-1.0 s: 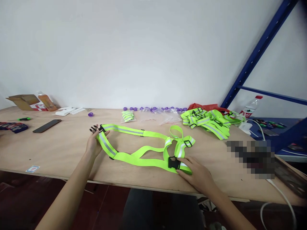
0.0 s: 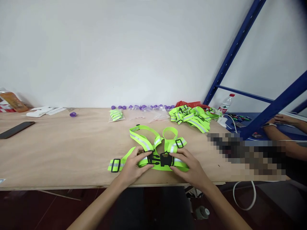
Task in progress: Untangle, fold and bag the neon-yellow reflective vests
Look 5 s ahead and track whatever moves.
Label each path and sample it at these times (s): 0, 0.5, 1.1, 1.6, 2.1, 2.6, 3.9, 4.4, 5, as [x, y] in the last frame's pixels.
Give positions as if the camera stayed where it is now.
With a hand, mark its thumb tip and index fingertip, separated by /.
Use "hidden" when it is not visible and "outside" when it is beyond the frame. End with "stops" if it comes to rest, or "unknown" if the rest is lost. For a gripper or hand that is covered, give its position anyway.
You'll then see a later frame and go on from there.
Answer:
left hand: [153, 164]/[153, 153] [155, 167]/[154, 153] [133, 175]/[136, 154] [119, 166]/[123, 153] [117, 160]/[121, 150] [117, 159]/[120, 150] [119, 146]/[120, 143] [117, 159]/[120, 150] [114, 175]/[121, 160]
right hand: [172, 164]/[169, 154] [166, 166]/[164, 156] [187, 171]/[182, 153] [191, 169]/[187, 157] [195, 146]/[188, 141] [195, 148]/[187, 142] [196, 138]/[187, 140] [189, 165]/[184, 156] [191, 173]/[182, 166]

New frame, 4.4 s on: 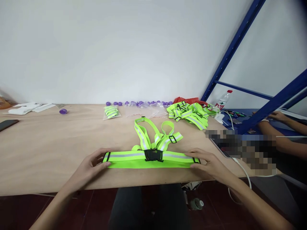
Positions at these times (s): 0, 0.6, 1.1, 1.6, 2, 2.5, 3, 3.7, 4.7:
neon-yellow reflective strap vest: [153, 147] [153, 153] [153, 153] [153, 153] [155, 154] [155, 152] [158, 153] [158, 155] [154, 154]
left hand: [112, 161]/[115, 150] [109, 178]/[116, 161] [172, 199]/[175, 173] [170, 195]/[172, 166] [170, 193]/[170, 166] [171, 194]/[169, 166] [176, 196]/[171, 167] [161, 191]/[163, 171] [157, 191]/[163, 169]
right hand: [189, 164]/[183, 155] [190, 172]/[181, 165] [178, 143]/[168, 140] [174, 133]/[167, 130] [176, 121]/[171, 118] [176, 107]/[172, 104] [175, 116]/[169, 114] [146, 120]/[147, 117] [146, 102]/[145, 100]

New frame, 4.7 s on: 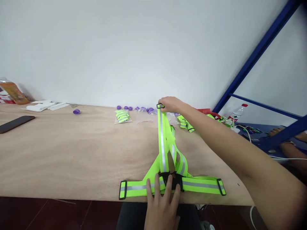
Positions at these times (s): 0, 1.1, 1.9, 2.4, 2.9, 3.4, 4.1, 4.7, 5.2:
neon-yellow reflective strap vest: [169, 166] [163, 162] [164, 165] [164, 165] [163, 166] [167, 167] [163, 165] stops
left hand: [172, 210]/[179, 184] [170, 175]/[163, 162] [175, 184]/[177, 168] [175, 186]/[177, 166] [177, 188]/[176, 164] [165, 150]/[166, 147] [157, 145]/[158, 145] [170, 154]/[158, 149] [180, 150]/[165, 148]
right hand: [162, 110]/[160, 108] [186, 162]/[176, 158] [210, 174]/[201, 175] [187, 169]/[184, 172] [180, 175]/[184, 174] [186, 159]/[186, 163] [172, 177]/[169, 171] stops

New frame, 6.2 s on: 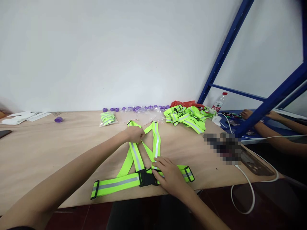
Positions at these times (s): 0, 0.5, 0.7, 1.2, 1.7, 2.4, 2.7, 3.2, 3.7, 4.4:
left hand: [139, 142]/[139, 141] [141, 148]/[142, 142] [138, 144]/[139, 141] [132, 124]/[131, 121] [129, 118]/[128, 115] [106, 180]/[113, 159] [100, 181]/[107, 168] [97, 190]/[106, 175] [96, 193]/[105, 172] [102, 180]/[102, 165]
right hand: [154, 170]/[151, 167] [155, 170]/[151, 167] [155, 169]/[151, 167] [155, 169]/[151, 167] [156, 169]/[151, 165] [192, 181]/[186, 162] [193, 171]/[187, 159] [196, 179]/[189, 165] [191, 179]/[184, 162] [138, 209]/[132, 184]

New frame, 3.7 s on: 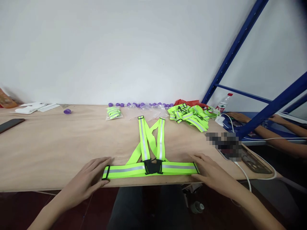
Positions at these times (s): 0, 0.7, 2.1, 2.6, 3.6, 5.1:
neon-yellow reflective strap vest: [152, 153] [152, 153] [155, 153] [153, 152] [154, 149] [155, 159]
left hand: [106, 177]/[114, 160] [113, 165]/[113, 153] [164, 181]/[167, 165] [161, 185]/[170, 172] unknown
right hand: [193, 171]/[186, 156] [143, 193]/[138, 172] [197, 166]/[194, 151] [138, 176]/[131, 162] [149, 170]/[145, 162] [168, 184]/[161, 176]

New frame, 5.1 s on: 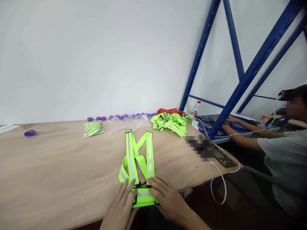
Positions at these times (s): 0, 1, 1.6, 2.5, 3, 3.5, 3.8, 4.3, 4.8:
neon-yellow reflective strap vest: [139, 174] [143, 166] [143, 179] [146, 169] [146, 184] [146, 178] [147, 175] [151, 173] [151, 171]
left hand: [138, 202]/[139, 192] [136, 174]/[138, 170] [129, 202]/[137, 185] [136, 170]/[138, 169] [131, 207]/[140, 187] [138, 172]/[136, 175] [138, 167]/[137, 159] [155, 190]/[154, 174] [152, 189]/[153, 177]
right hand: [154, 200]/[146, 192] [149, 175]/[147, 167] [152, 205]/[146, 189] [154, 173]/[152, 164] [158, 200]/[149, 183] [155, 173]/[157, 177] [153, 171]/[160, 164] [155, 168]/[159, 152] [153, 155]/[153, 154]

